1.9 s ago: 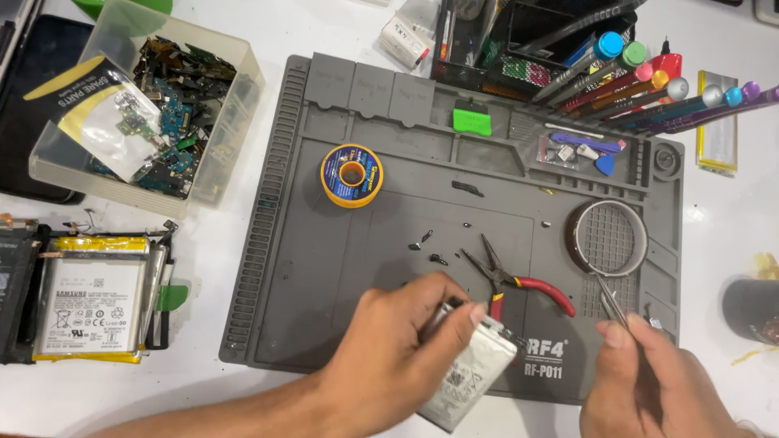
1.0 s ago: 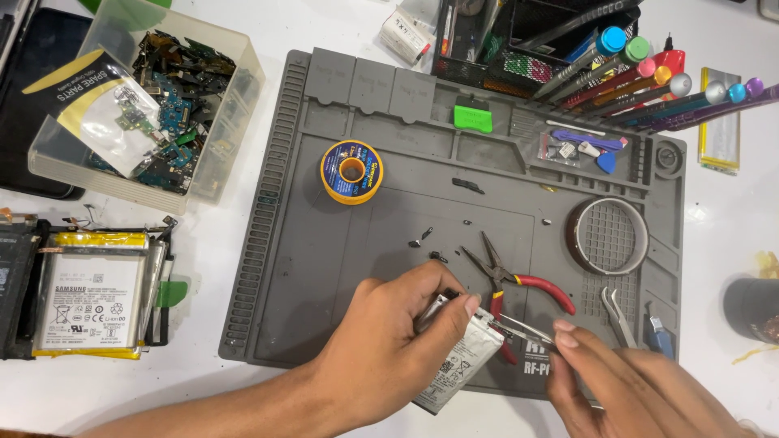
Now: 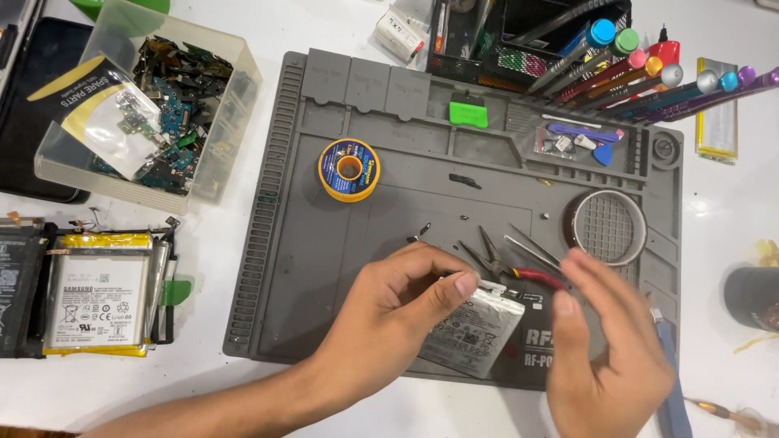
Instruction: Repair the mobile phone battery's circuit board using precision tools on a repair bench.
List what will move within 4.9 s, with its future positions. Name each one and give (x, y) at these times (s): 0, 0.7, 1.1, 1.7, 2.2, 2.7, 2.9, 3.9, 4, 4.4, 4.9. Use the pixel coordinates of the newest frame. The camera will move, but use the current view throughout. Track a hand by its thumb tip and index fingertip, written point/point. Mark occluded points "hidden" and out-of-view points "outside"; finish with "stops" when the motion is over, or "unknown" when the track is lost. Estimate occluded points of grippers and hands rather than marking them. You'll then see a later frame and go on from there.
silver phone battery with circuit board: (477, 331) (493, 330) (498, 318) (500, 318) (491, 318) (495, 321) (494, 315) (488, 308) (487, 307) (490, 312) (489, 314)
left hand: (471, 278)/(480, 290) (480, 293)/(488, 282) (481, 288)/(481, 281) (480, 296)/(484, 284) (464, 288)/(461, 290) (477, 296)/(482, 291) (475, 295)/(476, 297) (470, 291)/(468, 293) (461, 286)/(461, 295) (472, 296)/(464, 310) (480, 299)/(474, 304)
right hand: (565, 290)/(567, 265) (503, 324)/(498, 300) (484, 317)/(488, 299) (479, 319)/(486, 306) (473, 328)/(475, 318) (492, 327)/(503, 306) (490, 318)/(487, 317) (483, 314)/(484, 302) (481, 313)/(480, 304) (489, 316)/(486, 308) (486, 318)/(490, 308)

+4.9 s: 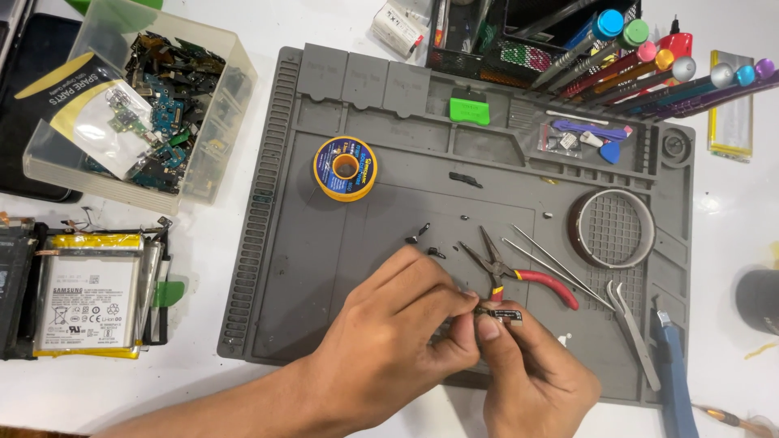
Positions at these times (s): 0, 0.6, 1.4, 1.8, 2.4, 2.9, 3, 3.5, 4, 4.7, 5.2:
silver phone battery with circuit board: (487, 316) (475, 324) (479, 321) (474, 321) (469, 340) (474, 340) (473, 341) (469, 338) (477, 331) stops
left hand: (476, 302)/(469, 307) (453, 318)/(456, 319) (465, 307)/(476, 304) (444, 297)/(432, 325) (437, 287)/(454, 283) (428, 281)/(449, 265) (441, 278)/(459, 246) (445, 265)/(456, 244) (467, 300)/(474, 296) (470, 307)/(474, 303) (466, 302)/(451, 309)
right hand: (485, 320)/(489, 309) (484, 324)/(491, 308) (486, 316)/(488, 306) (481, 316)/(480, 312) (496, 313)/(485, 302) (503, 311)/(495, 299) (504, 310)/(494, 295) (495, 309)/(491, 294) (496, 310)/(494, 297) (493, 315)/(497, 300) (489, 319)/(491, 306)

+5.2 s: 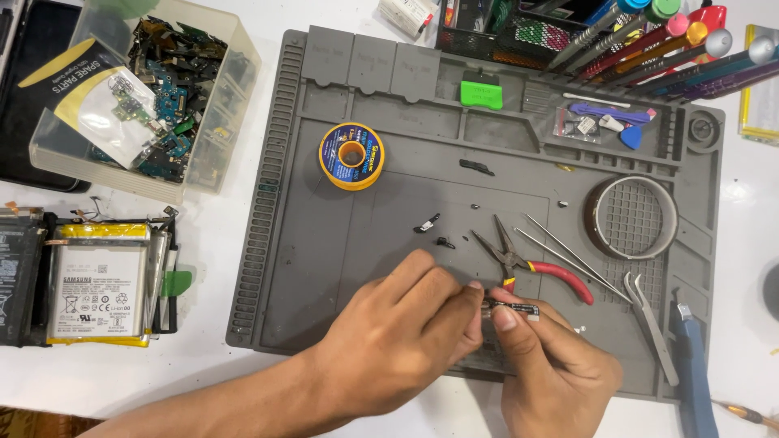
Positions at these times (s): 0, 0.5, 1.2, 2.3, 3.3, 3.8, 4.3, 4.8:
silver phone battery with circuit board: (489, 322) (493, 324) (495, 320) (471, 307) (465, 317) (460, 313) (460, 317) (459, 324)
left hand: (473, 294)/(458, 302) (482, 293)/(489, 276) (478, 295)/(477, 297) (496, 321)/(490, 299) (498, 333)/(495, 305) (491, 313)/(492, 292) (495, 317)/(491, 303) (490, 316)/(486, 312)
right hand: (498, 311)/(500, 298) (507, 305)/(511, 294) (506, 314)/(507, 310) (522, 306)/(521, 295) (510, 306)/(511, 290) (515, 294)/(515, 289) (510, 294)/(511, 290) (514, 294)/(507, 297)

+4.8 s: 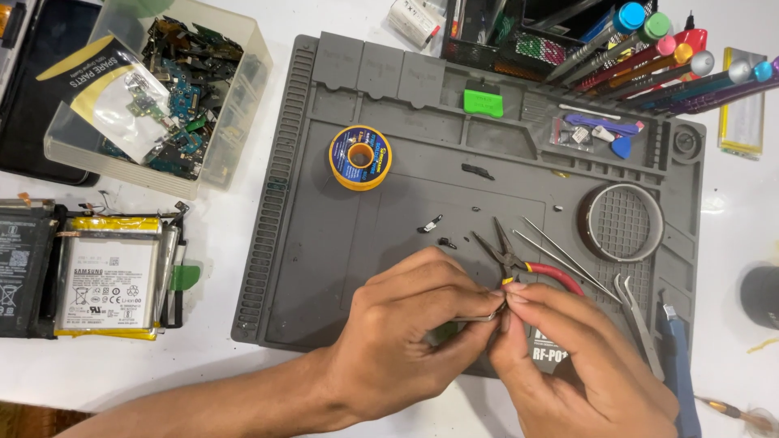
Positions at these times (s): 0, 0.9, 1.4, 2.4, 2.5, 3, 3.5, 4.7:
silver phone battery with circuit board: (470, 320) (472, 315) (476, 318) (470, 315) (467, 310) (475, 348) (481, 337) (484, 322)
left hand: (500, 312)/(497, 309) (504, 313)/(504, 296) (498, 311)/(501, 301) (494, 311)/(506, 295) (491, 309)/(499, 290) (506, 317)/(510, 301) (505, 321)/(506, 302) (510, 324)/(510, 307)

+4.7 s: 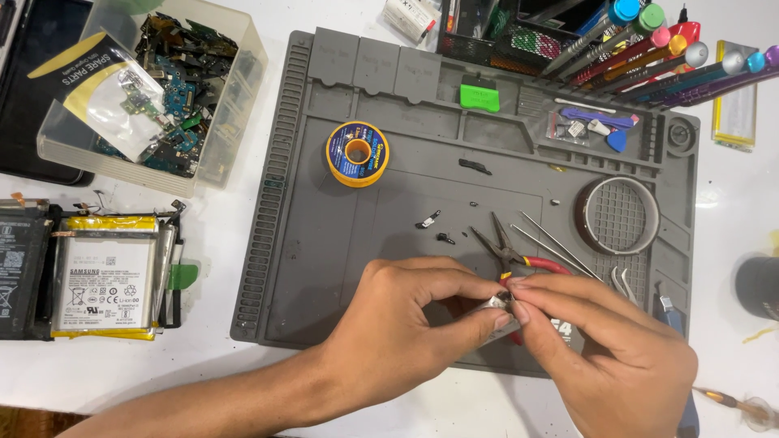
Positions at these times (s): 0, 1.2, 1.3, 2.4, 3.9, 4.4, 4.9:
right hand: (523, 300)/(518, 289) (527, 294)/(519, 288) (520, 286)/(514, 290) (522, 284)/(521, 299) (521, 304)/(525, 299) (520, 304)/(522, 306) (522, 294)/(519, 304)

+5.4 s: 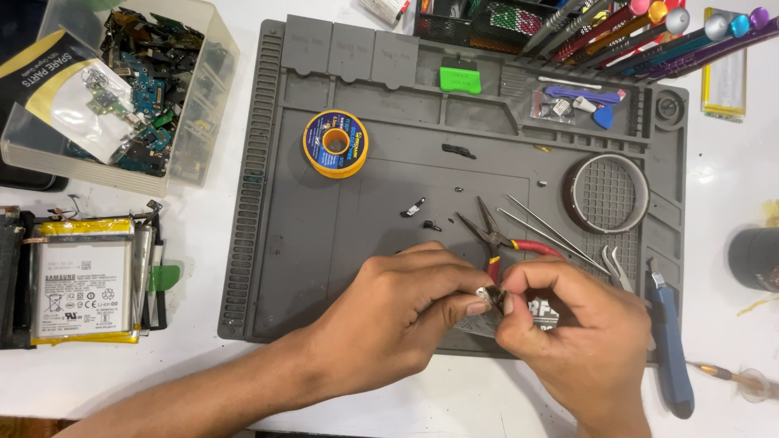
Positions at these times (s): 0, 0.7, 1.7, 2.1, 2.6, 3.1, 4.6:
silver phone battery with circuit board: (471, 310) (467, 300) (466, 298) (460, 296) (433, 293) (430, 292) (428, 282)
small white tape scrap: hidden (496, 286) (458, 231) (445, 211) stops
left hand: (481, 300)/(493, 287) (476, 295)/(486, 281) (454, 276)/(474, 277) (452, 278)/(461, 282) (457, 284)/(464, 282) (457, 282)/(460, 281) (454, 267)/(459, 267)
right hand: (514, 300)/(510, 294) (503, 288)/(505, 288) (496, 253)/(490, 239) (494, 253)/(484, 245) (477, 278)/(474, 274) (478, 267)/(474, 271) (479, 260)/(475, 257)

